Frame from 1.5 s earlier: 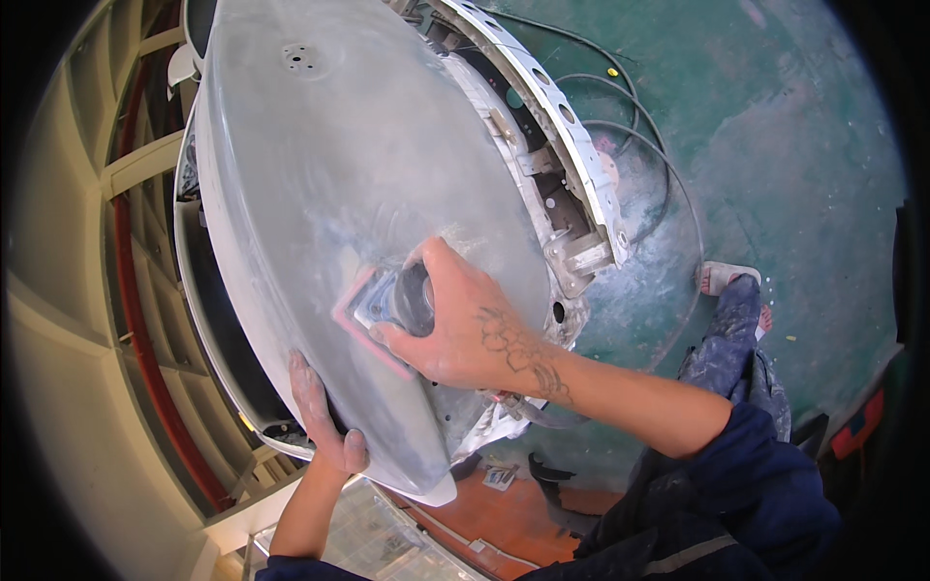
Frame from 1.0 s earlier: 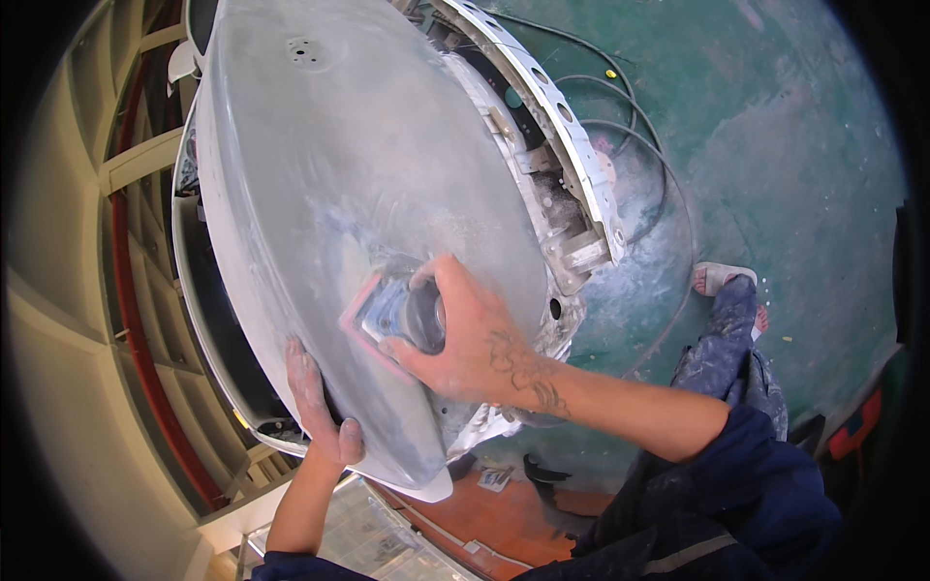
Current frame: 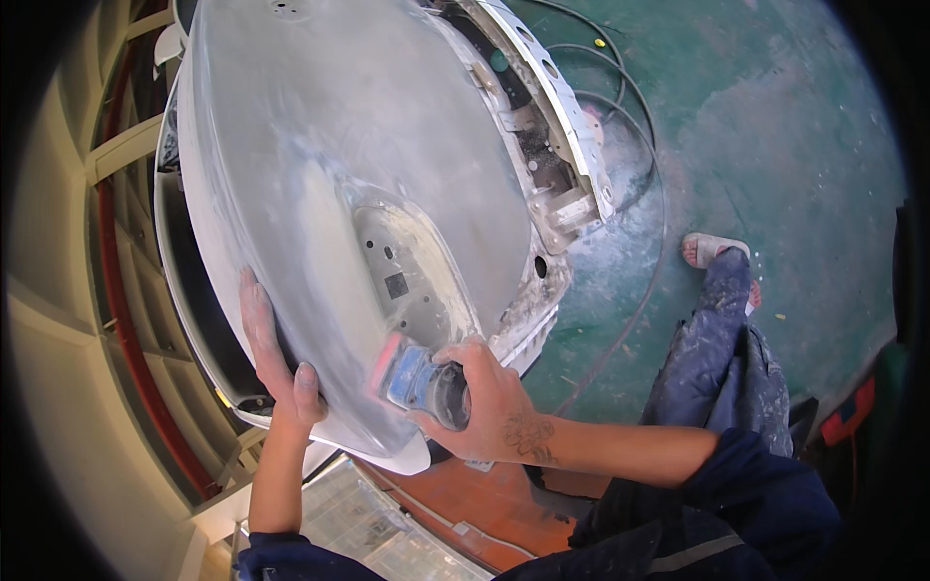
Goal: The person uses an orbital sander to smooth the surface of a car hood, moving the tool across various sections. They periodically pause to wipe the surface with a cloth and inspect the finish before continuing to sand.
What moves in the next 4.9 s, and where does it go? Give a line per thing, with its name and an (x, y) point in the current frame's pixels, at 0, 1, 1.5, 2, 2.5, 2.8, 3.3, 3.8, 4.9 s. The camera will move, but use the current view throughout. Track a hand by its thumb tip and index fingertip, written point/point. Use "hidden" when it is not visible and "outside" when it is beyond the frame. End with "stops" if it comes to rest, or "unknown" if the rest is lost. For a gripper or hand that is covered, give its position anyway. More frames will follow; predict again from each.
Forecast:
pneumatic orbital sander with pink pad and air hose: (420, 382) (415, 385) (357, 253) (364, 289) (404, 366) (414, 375) (347, 238) (436, 413) (610, 382)
left hand: (305, 367)/(257, 285) (308, 365)/(258, 278) (305, 361)/(261, 282) (307, 362)/(261, 281) (307, 356)/(261, 276) (307, 357)/(262, 278) (311, 360)/(266, 282) (313, 353)/(267, 272) (391, 368)/(390, 301)
right hand: (419, 416)/(439, 355) (411, 412)/(435, 352) (347, 272)/(397, 215) (357, 301)/(404, 240) (399, 399)/(431, 338) (406, 401)/(439, 342) (344, 255)/(393, 197) (426, 428)/(460, 379) (607, 398)/(634, 367)

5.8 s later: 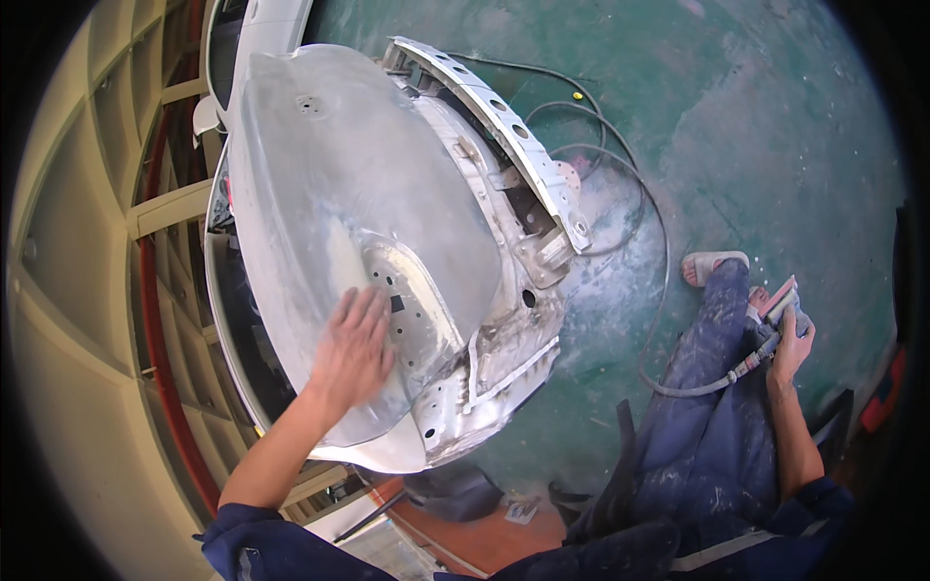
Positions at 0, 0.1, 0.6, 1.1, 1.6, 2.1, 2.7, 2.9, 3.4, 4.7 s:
pneumatic orbital sander with pink pad and air hose: (782, 311) (783, 309) (785, 295) (761, 174) outside outside (323, 31) (295, 51) (282, 54) (280, 50)
left hand: (391, 349)/(384, 302) (362, 268)/(351, 222) (373, 298)/(351, 247) (385, 326)/(374, 274) (296, 128)/(284, 104) (293, 97)/(285, 83) (264, 66)/(261, 64) (258, 60)/(257, 59) (254, 49)/(255, 57) (251, 49)/(254, 56)
right hand: (792, 308)/(795, 313) (790, 310)/(794, 313) (793, 299)/(797, 305) (769, 173)/(783, 181) outside outside (319, 33)/(336, 22) (292, 50)/(310, 45) (277, 54)/(293, 48) (278, 53)/(290, 44)

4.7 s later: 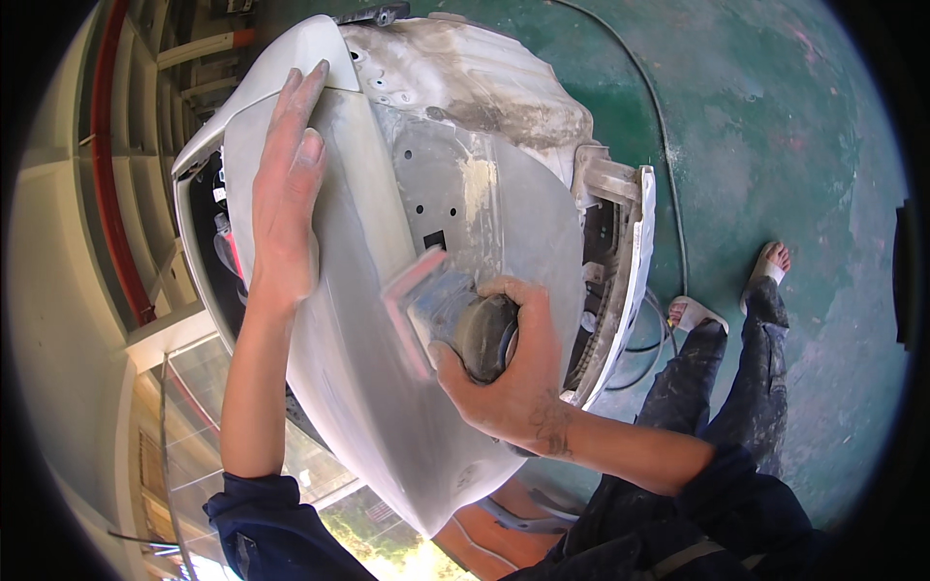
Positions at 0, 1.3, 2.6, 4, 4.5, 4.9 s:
pneumatic orbital sander with pink pad and air hose: (453, 320) (458, 353) (440, 325) (447, 339) (422, 212) (417, 215)
left hand: (313, 143)/(319, 74) (313, 138)/(314, 72) (303, 137)/(302, 67) (291, 145)/(294, 76) (298, 153)/(295, 76) (289, 159)/(285, 84)
right hand: (445, 339)/(489, 279) (453, 379)/(485, 318) (437, 345)/(478, 284) (436, 370)/(477, 312) (413, 249)/(461, 188) (407, 249)/(454, 189)

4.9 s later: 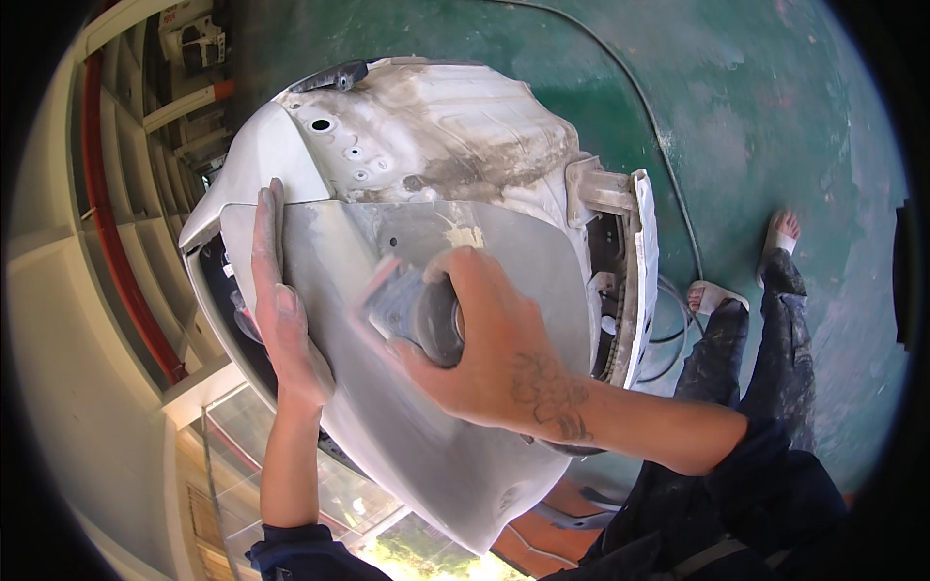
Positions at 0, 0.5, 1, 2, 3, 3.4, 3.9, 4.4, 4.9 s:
pneumatic orbital sander with pink pad and air hose: (411, 311) (390, 267) (364, 241) (384, 241) (625, 387) (769, 294) (829, 227) hidden hidden
right hand: (409, 341)/(440, 280) (390, 292)/(422, 233) (364, 258)/(404, 199) (376, 252)/(418, 198) (618, 402)/(643, 359) (772, 297)/(788, 284) (830, 213)/(841, 217) unknown

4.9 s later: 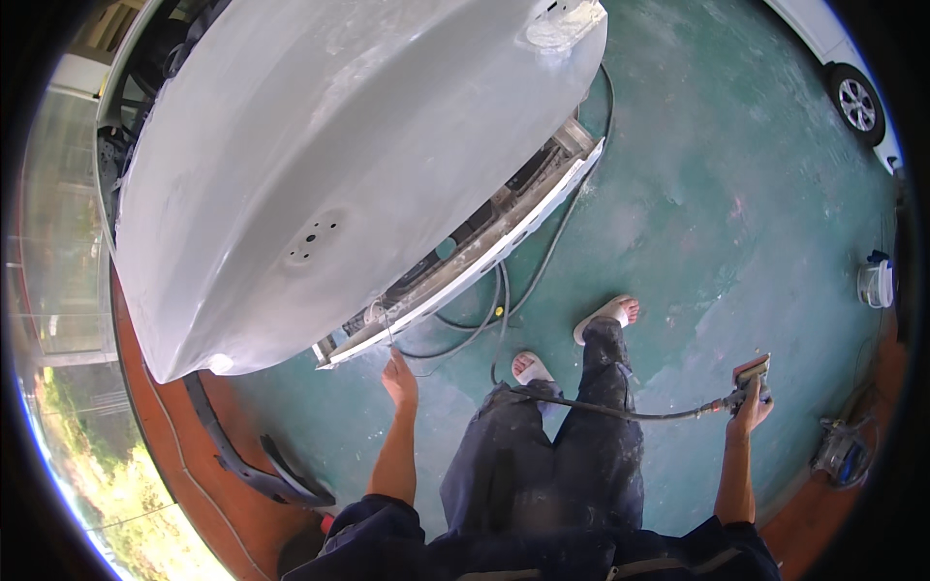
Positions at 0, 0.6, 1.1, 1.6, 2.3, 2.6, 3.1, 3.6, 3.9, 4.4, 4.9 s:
pneumatic orbital sander with pink pad and air hose: (751, 383) (760, 415) (764, 390) (766, 383) (751, 327) (693, 275) (636, 252) hidden hidden hidden (581, 257)
thin metal wire: (387, 328) hidden hidden hidden hidden hidden (322, 328) (409, 381) (437, 326) (428, 317) (366, 293)
left hand: (393, 349)/(404, 368) (423, 332)/(425, 327) (388, 300)/(389, 312) (384, 302)/(387, 312) (404, 285)/(409, 290) (374, 303)/(381, 305) (329, 339)/(336, 342) (415, 374)/(414, 378) (458, 340)/(454, 344) (449, 332)/(445, 335) (349, 319)/(352, 302)
right hand: (759, 376)/(761, 385) (762, 409)/(765, 415) (763, 387)/(769, 394) (763, 375)/(770, 382) (738, 324)/(748, 327) (679, 270)/(688, 269) (626, 253)/(639, 248) (519, 284)/(511, 265) (394, 286)/(389, 280) (380, 266)/(376, 271) (375, 266)/(374, 276)

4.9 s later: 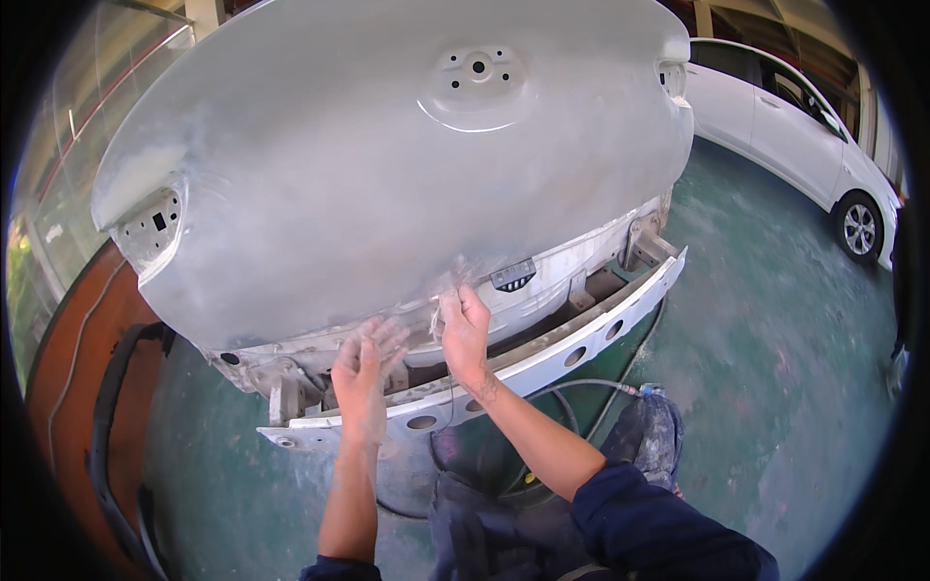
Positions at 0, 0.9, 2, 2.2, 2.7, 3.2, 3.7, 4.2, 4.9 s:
thin metal wire: (413, 321) (387, 320) (345, 379) (310, 387) (315, 444) (272, 442) (203, 400) (142, 345) (139, 342)
left hand: (372, 341)/(383, 330) (349, 338)/(364, 334) (342, 392)/(349, 397) (286, 393)/(295, 404) (228, 354)/(226, 359) (169, 364)/(161, 373) (160, 344)/(157, 353) (115, 330)/(114, 354) (128, 334)/(134, 345)
right hand: (442, 291)/(433, 305) (420, 305)/(415, 314) (356, 319)/(349, 334) (341, 329)/(337, 348) (417, 334)/(410, 346) (503, 336)/(496, 353) (236, 423)/(237, 444) (196, 325)/(182, 326) (170, 330)/(160, 332)

